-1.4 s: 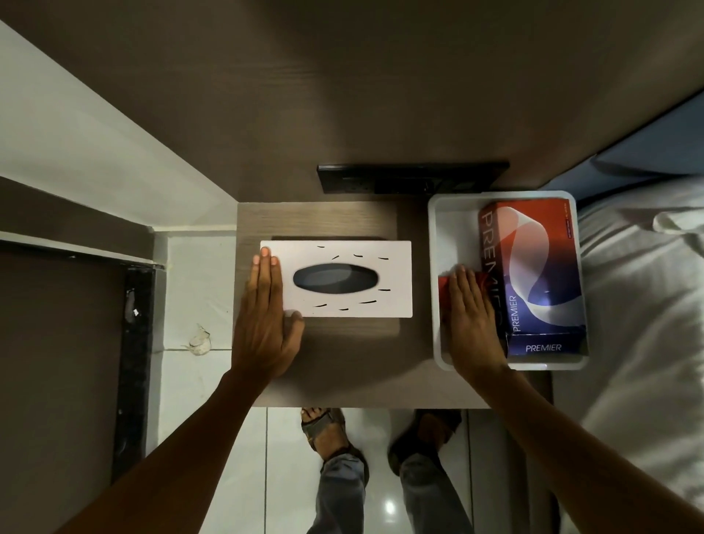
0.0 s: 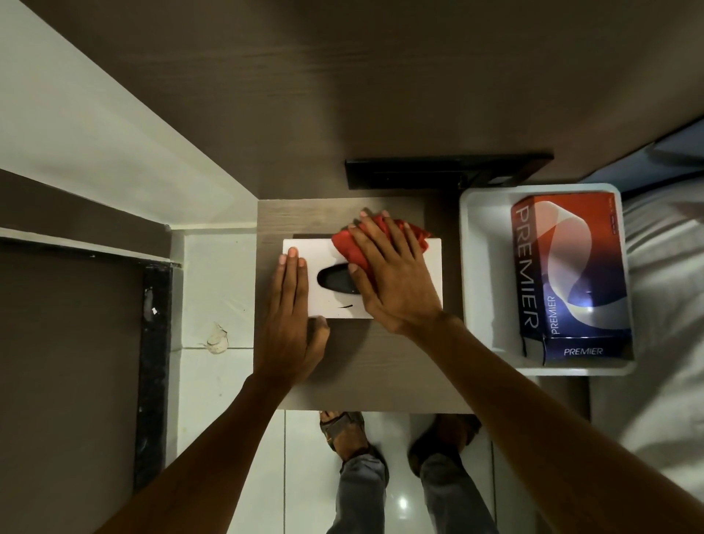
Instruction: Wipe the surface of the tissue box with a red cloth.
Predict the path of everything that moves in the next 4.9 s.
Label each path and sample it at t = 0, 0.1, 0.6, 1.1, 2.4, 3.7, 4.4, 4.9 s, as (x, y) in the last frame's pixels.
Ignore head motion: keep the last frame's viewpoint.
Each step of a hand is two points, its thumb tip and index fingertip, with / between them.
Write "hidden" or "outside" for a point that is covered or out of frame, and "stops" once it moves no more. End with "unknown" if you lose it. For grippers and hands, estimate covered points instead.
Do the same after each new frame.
red cloth: (368, 239) (382, 241) (363, 236) (409, 246) (394, 271) (380, 274) (393, 277) (422, 255)
left hand: (318, 313)/(298, 264) (320, 313)/(299, 263) (318, 309)/(296, 264) (317, 312)/(297, 262) (311, 297)/(295, 262) stops
right hand: (356, 267)/(361, 227) (373, 265)/(379, 225) (340, 269)/(337, 232) (393, 273)/(397, 234) (371, 331)/(360, 288) (368, 335)/(353, 292) (390, 336)/(378, 295) (405, 302)/(411, 261)

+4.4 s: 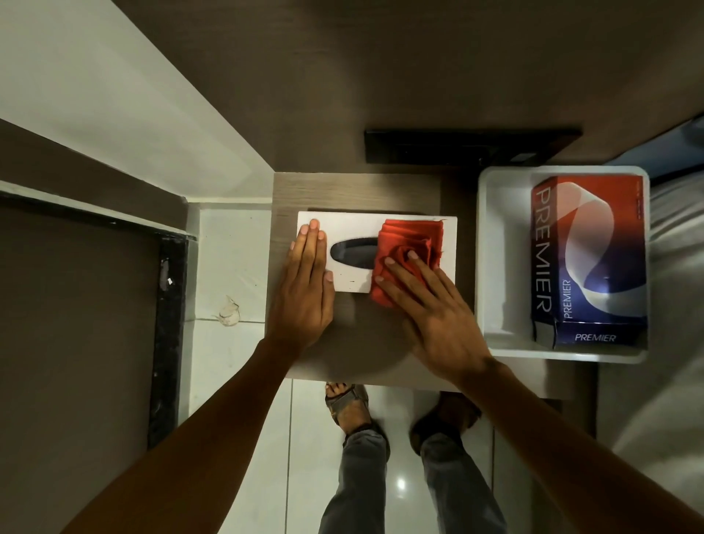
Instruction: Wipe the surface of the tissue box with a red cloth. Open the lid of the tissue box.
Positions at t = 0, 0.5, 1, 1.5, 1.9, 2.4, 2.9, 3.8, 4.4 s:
red cloth: (408, 253) (439, 232) (385, 227) (378, 256) (379, 239) (421, 227) (452, 302) (511, 253) (525, 266)
left hand: (325, 271)/(316, 233) (328, 269)/(317, 233) (326, 270)/(318, 233) (329, 269)/(318, 233) (327, 270)/(318, 233) (327, 270)/(318, 233) (329, 269)/(319, 233) (331, 272)/(322, 234) (300, 252)/(282, 238)
right hand: (402, 311)/(392, 271) (419, 279)/(427, 237) (379, 278)/(364, 244) (382, 320)/(357, 283) (377, 293)/(362, 250) (429, 272)/(424, 223) (471, 336)/(459, 304) (500, 311)/(502, 259) (473, 288)/(492, 236)

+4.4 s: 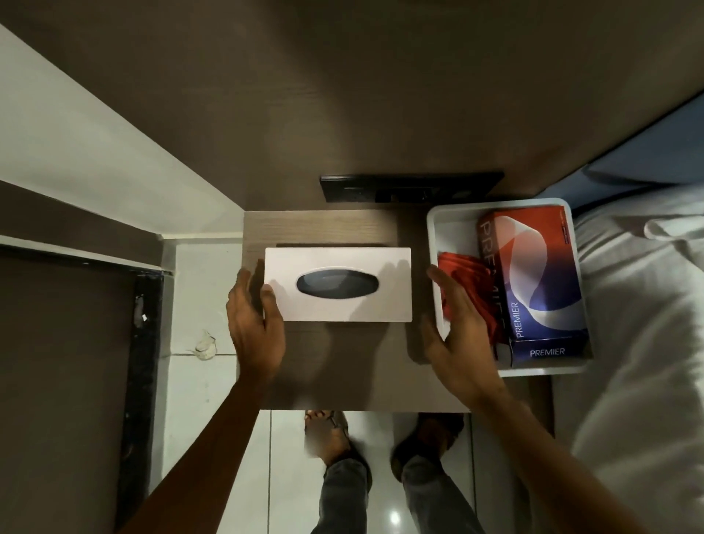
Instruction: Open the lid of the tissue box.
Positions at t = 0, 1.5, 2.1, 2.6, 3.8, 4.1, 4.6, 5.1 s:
white tissue box lid with oval slot: (338, 284) (336, 286) (336, 288) (337, 289) (335, 291) (335, 289) (336, 347) (337, 386)
left hand: (265, 286)/(249, 273) (284, 264)/(278, 275) (309, 278)/(279, 275) (311, 275)/(283, 275) (304, 279)/(281, 273) (302, 279)/(278, 272) (295, 347)/(258, 328) (304, 376)/(271, 366)
right hand: (420, 313)/(433, 266) (381, 266)/(400, 279) (369, 284)/(406, 281) (368, 283)/(407, 280) (367, 286)/(406, 287) (369, 283)/(407, 279) (376, 355)/(418, 330) (371, 386)/(409, 361)

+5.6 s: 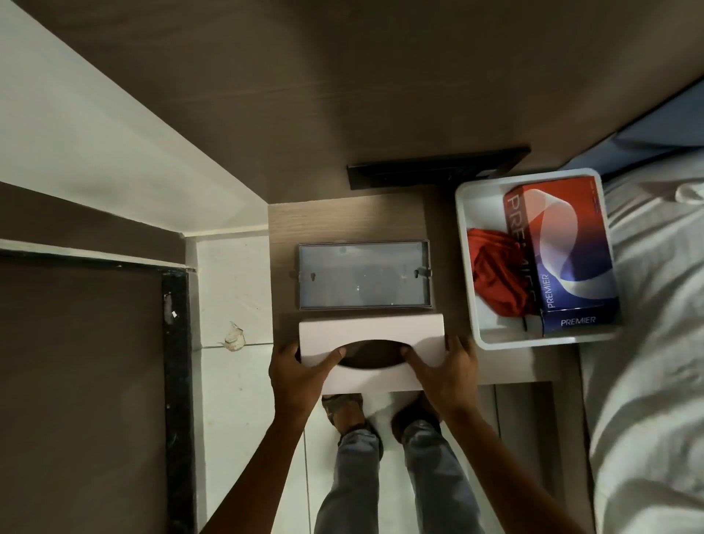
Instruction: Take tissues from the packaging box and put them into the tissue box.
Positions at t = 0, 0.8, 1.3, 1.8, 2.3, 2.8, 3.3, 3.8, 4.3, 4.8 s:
red and blue Premier tissue carton: (562, 254) (562, 254) (562, 254) (562, 254) (559, 247) (604, 240) (623, 226) (618, 234) (617, 233) (592, 238)
stack of white tissues: hidden hidden hidden hidden hidden (634, 298) (596, 281) (593, 295) (602, 296) (689, 400)
left hand: (344, 350)/(311, 340) (546, 330)/(551, 297) (540, 329)/(576, 292) (554, 334)/(589, 291) (552, 333)/(577, 293) (615, 282)/(604, 273) (648, 252)/(618, 249) (640, 260)/(613, 258) (642, 267)/(616, 263) (618, 294)/(610, 281)
right hand: (403, 353)/(438, 333) (575, 363)/(596, 333) (588, 369)/(597, 340) (589, 368)/(598, 339) (589, 368)/(600, 338) (611, 352)/(619, 316) (605, 306)/(602, 254) (597, 309)/(582, 273) (610, 329)/(591, 293) outside

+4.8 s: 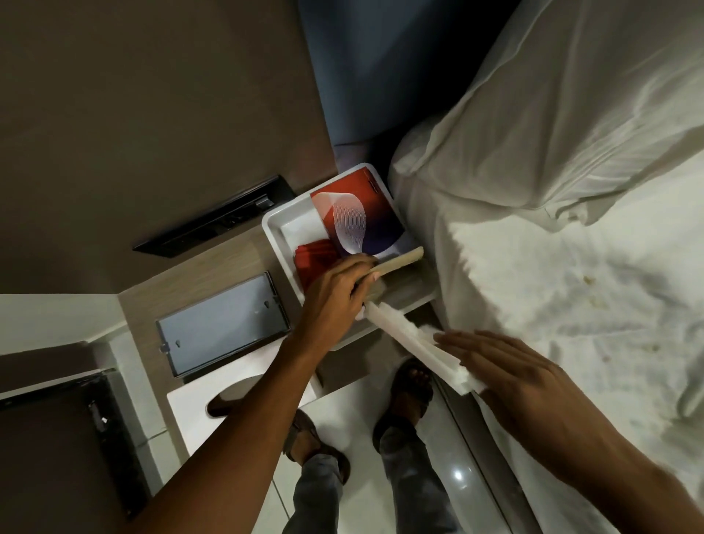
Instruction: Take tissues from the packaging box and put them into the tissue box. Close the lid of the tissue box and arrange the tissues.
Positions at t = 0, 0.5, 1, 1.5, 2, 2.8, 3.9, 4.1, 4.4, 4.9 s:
white tissue box lid with oval slot: (239, 396) (239, 396) (239, 396) (239, 396) (239, 396) (239, 395) (205, 320) (206, 318) (209, 319) (210, 322)
red and blue Premier tissue carton: (362, 228) (366, 242) stops
stack of white tissues: (422, 347) (294, 338) (201, 328) (216, 323) (213, 323) (199, 323) stops
left hand: (379, 271)/(381, 260) (256, 318)/(269, 312) (161, 349)/(171, 349) (180, 340)/(177, 361) (180, 336)/(183, 356) (188, 419)/(177, 411) (159, 335)/(147, 338) (160, 335)/(146, 338) (166, 335)/(147, 335) (168, 333)/(149, 332)
right hand: (466, 409)/(438, 358) (335, 334)/(318, 327) (226, 306)/(237, 309) (248, 299)/(263, 291) (246, 299)/(257, 282) (264, 380)/(289, 346) (221, 305)/(257, 285) (224, 306)/(256, 286) (229, 309)/(264, 283) (226, 311)/(268, 281)

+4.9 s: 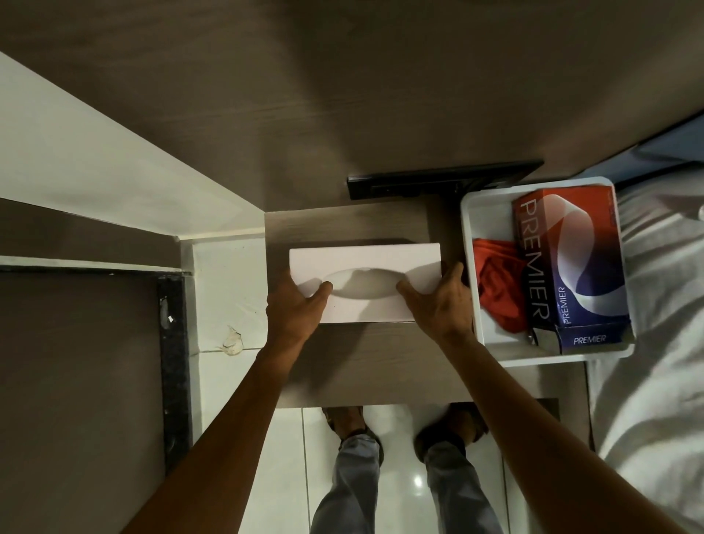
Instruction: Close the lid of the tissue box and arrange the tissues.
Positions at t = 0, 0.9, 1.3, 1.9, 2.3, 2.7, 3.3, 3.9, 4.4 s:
white tissue box lid with oval slot: (365, 283) (366, 291) (367, 290) (369, 293) (369, 293) (367, 296) (367, 298) stops
stack of white tissues: (365, 284) (366, 292) (367, 292) (370, 294) (369, 294) (368, 297) stops
left hand: (330, 280)/(301, 268) (340, 291)/(295, 279) (333, 292)/(296, 278) (340, 294)/(291, 275) (335, 294)/(293, 280) (332, 297)/(304, 298) (331, 299)/(303, 298) (333, 300)/(299, 297) (331, 303)/(298, 302)
right hand: (398, 282)/(443, 265) (397, 290)/(442, 270) (400, 291)/(444, 268) (404, 290)/(449, 271) (404, 291)/(446, 271) (402, 293)/(437, 287) (402, 296)/(437, 287) stops

